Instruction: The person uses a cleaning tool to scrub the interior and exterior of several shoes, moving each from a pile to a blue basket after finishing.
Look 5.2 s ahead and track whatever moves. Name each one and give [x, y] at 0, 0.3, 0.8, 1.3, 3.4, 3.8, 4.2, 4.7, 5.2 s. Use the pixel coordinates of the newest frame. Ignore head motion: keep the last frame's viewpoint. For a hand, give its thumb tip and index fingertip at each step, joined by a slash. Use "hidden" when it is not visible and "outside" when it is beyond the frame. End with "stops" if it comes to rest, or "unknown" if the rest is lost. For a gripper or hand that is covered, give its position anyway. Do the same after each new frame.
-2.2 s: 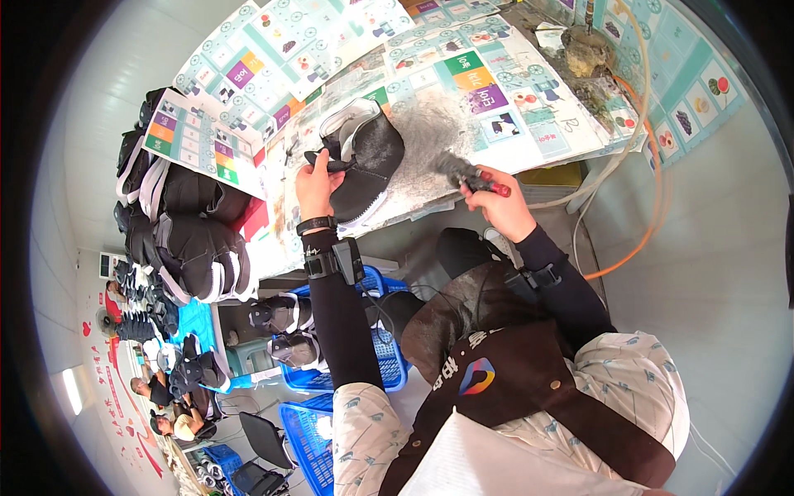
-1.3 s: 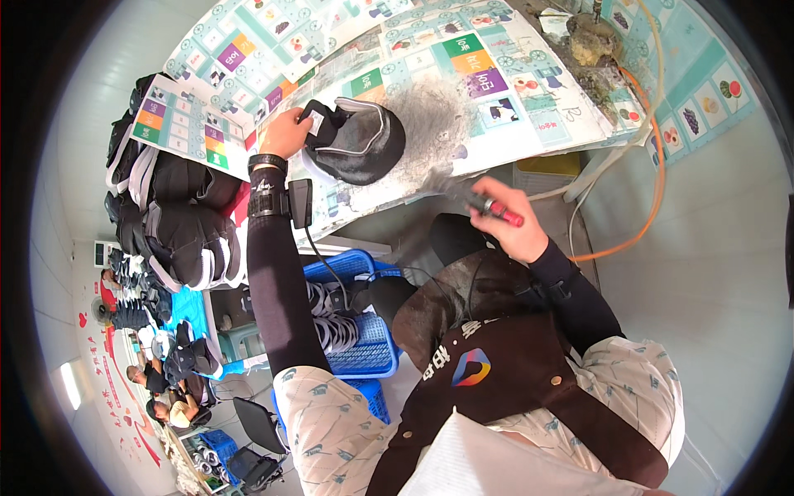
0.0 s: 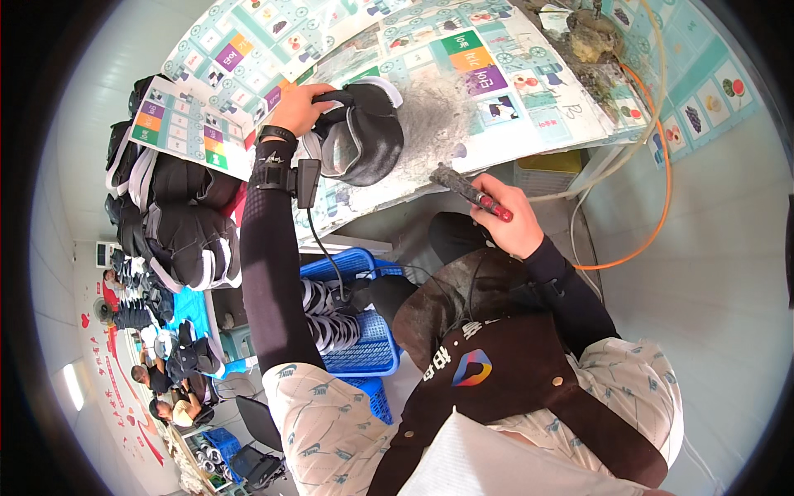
black shoe upper with white trim: [360, 131] [361, 130] [361, 127] [337, 191] [366, 289] stops
red and black air tool with orange hose: [471, 192] [473, 171] [486, 162] [494, 74] [490, 95] stops
left hand: [330, 102]/[332, 91] [334, 99]/[338, 88] [335, 98]/[337, 85] [266, 248]/[256, 231] [386, 362]/[391, 362] [272, 423]/[286, 425] [268, 405]/[275, 408] [386, 355]/[391, 365] [386, 363]/[394, 372]
right hand: [476, 209]/[479, 194] [478, 186]/[476, 172] [493, 180]/[490, 164] [497, 85]/[493, 50] [448, 247]/[450, 205] [345, 191]/[360, 207] [370, 201]/[383, 203] [451, 249]/[465, 201] [452, 221]/[472, 192]

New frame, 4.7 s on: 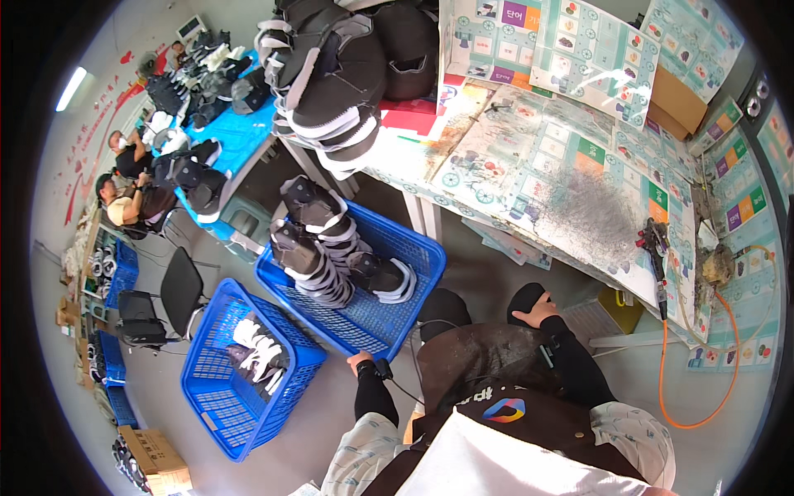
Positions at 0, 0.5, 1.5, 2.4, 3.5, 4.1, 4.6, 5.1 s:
right hand: [515, 313]/[549, 288] [533, 295]/[563, 287] stops

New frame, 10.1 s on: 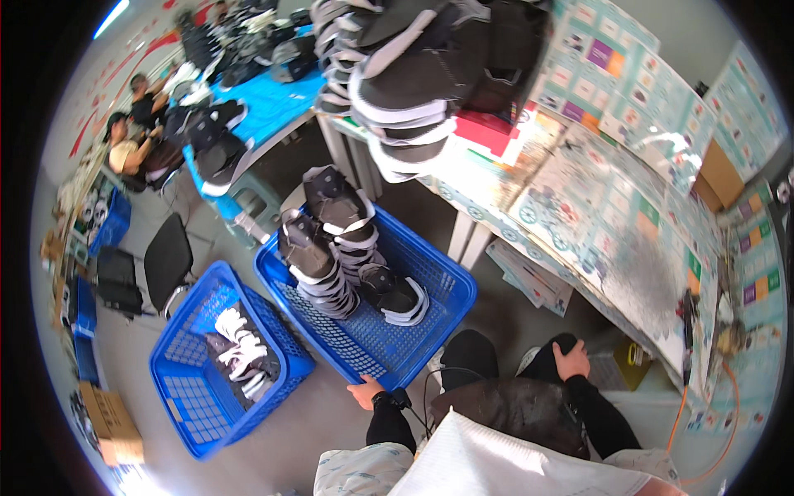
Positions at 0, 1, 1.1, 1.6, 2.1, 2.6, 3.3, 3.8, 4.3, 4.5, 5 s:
black shoe upper with white trim: [422, 64] [422, 64] [422, 64] [422, 64] [422, 64] [431, 44] outside [473, 288] [493, 342] [508, 351] [536, 333]
left hand: [363, 372]/[357, 384] [369, 370]/[359, 378] [370, 367]/[360, 379] [357, 364]/[341, 369] [353, 47]/[324, 46] outside outside [413, 267]/[446, 249] [448, 331]/[482, 326] [479, 334]/[498, 325] [457, 362]/[466, 342]
right hand: [555, 342]/[579, 341] [423, 445]/[462, 410] outside/[469, 454] [594, 276]/[597, 288] [622, 285]/[642, 278] [623, 289]/[642, 280] [622, 290]/[637, 281] [622, 291]/[639, 279] [553, 361]/[568, 312] [570, 345]/[573, 320] [603, 335]/[609, 312]

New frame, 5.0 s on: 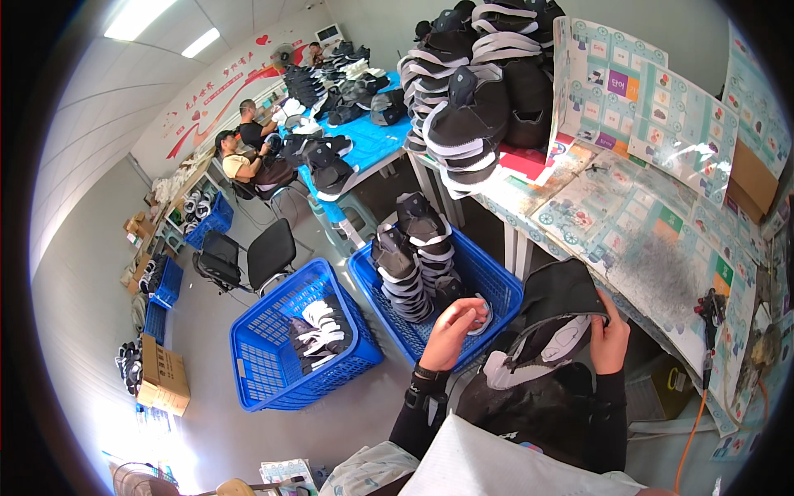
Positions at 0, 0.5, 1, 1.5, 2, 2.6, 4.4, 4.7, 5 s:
black shoe upper with white trim: [552, 316] [543, 323] [530, 328] [536, 328] [532, 330] [523, 342] [509, 360] stops
left hand: [471, 309]/[481, 298] [397, 324]/[353, 274] [372, 370]/[297, 318] [355, 298]/[388, 282] [518, 340]/[516, 302] [507, 333]/[502, 304] [487, 341]/[486, 321] stops
right hand: [598, 309]/[601, 287] [589, 314]/[592, 290] [574, 324]/[577, 300] [579, 322]/[583, 300] [573, 319]/[580, 298] [557, 330]/[563, 308] [607, 302]/[555, 282] [605, 303]/[553, 281] [618, 311]/[575, 273]

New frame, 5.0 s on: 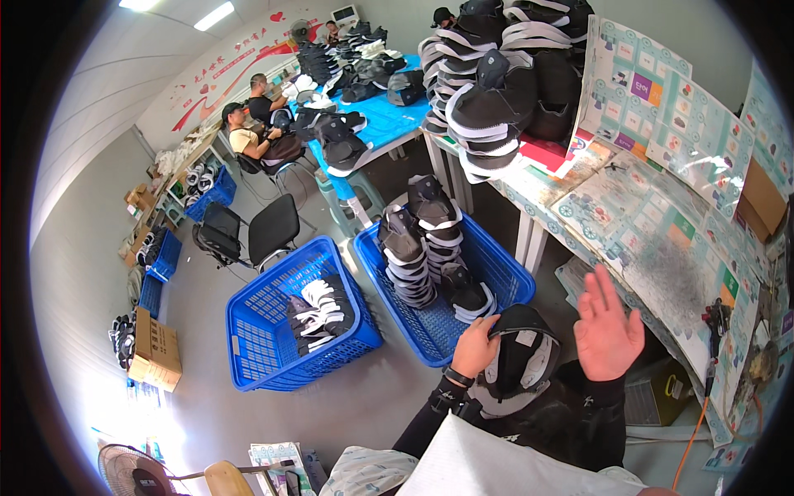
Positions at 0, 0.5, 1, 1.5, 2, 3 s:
black shoe upper with white trim: [519, 352] [528, 338] [626, 266] [647, 256] [660, 264] [660, 264]
left hand: [497, 334]/[498, 313] [500, 329]/[506, 302] [499, 321]/[494, 285] [502, 338]/[509, 321] [475, 339]/[484, 264] [501, 341]/[501, 334]
right hand: [641, 308]/[599, 266] [556, 331]/[569, 288] [651, 292]/[690, 264] [662, 295]/[672, 262] [641, 350]/[634, 264] [527, 448]/[505, 437]

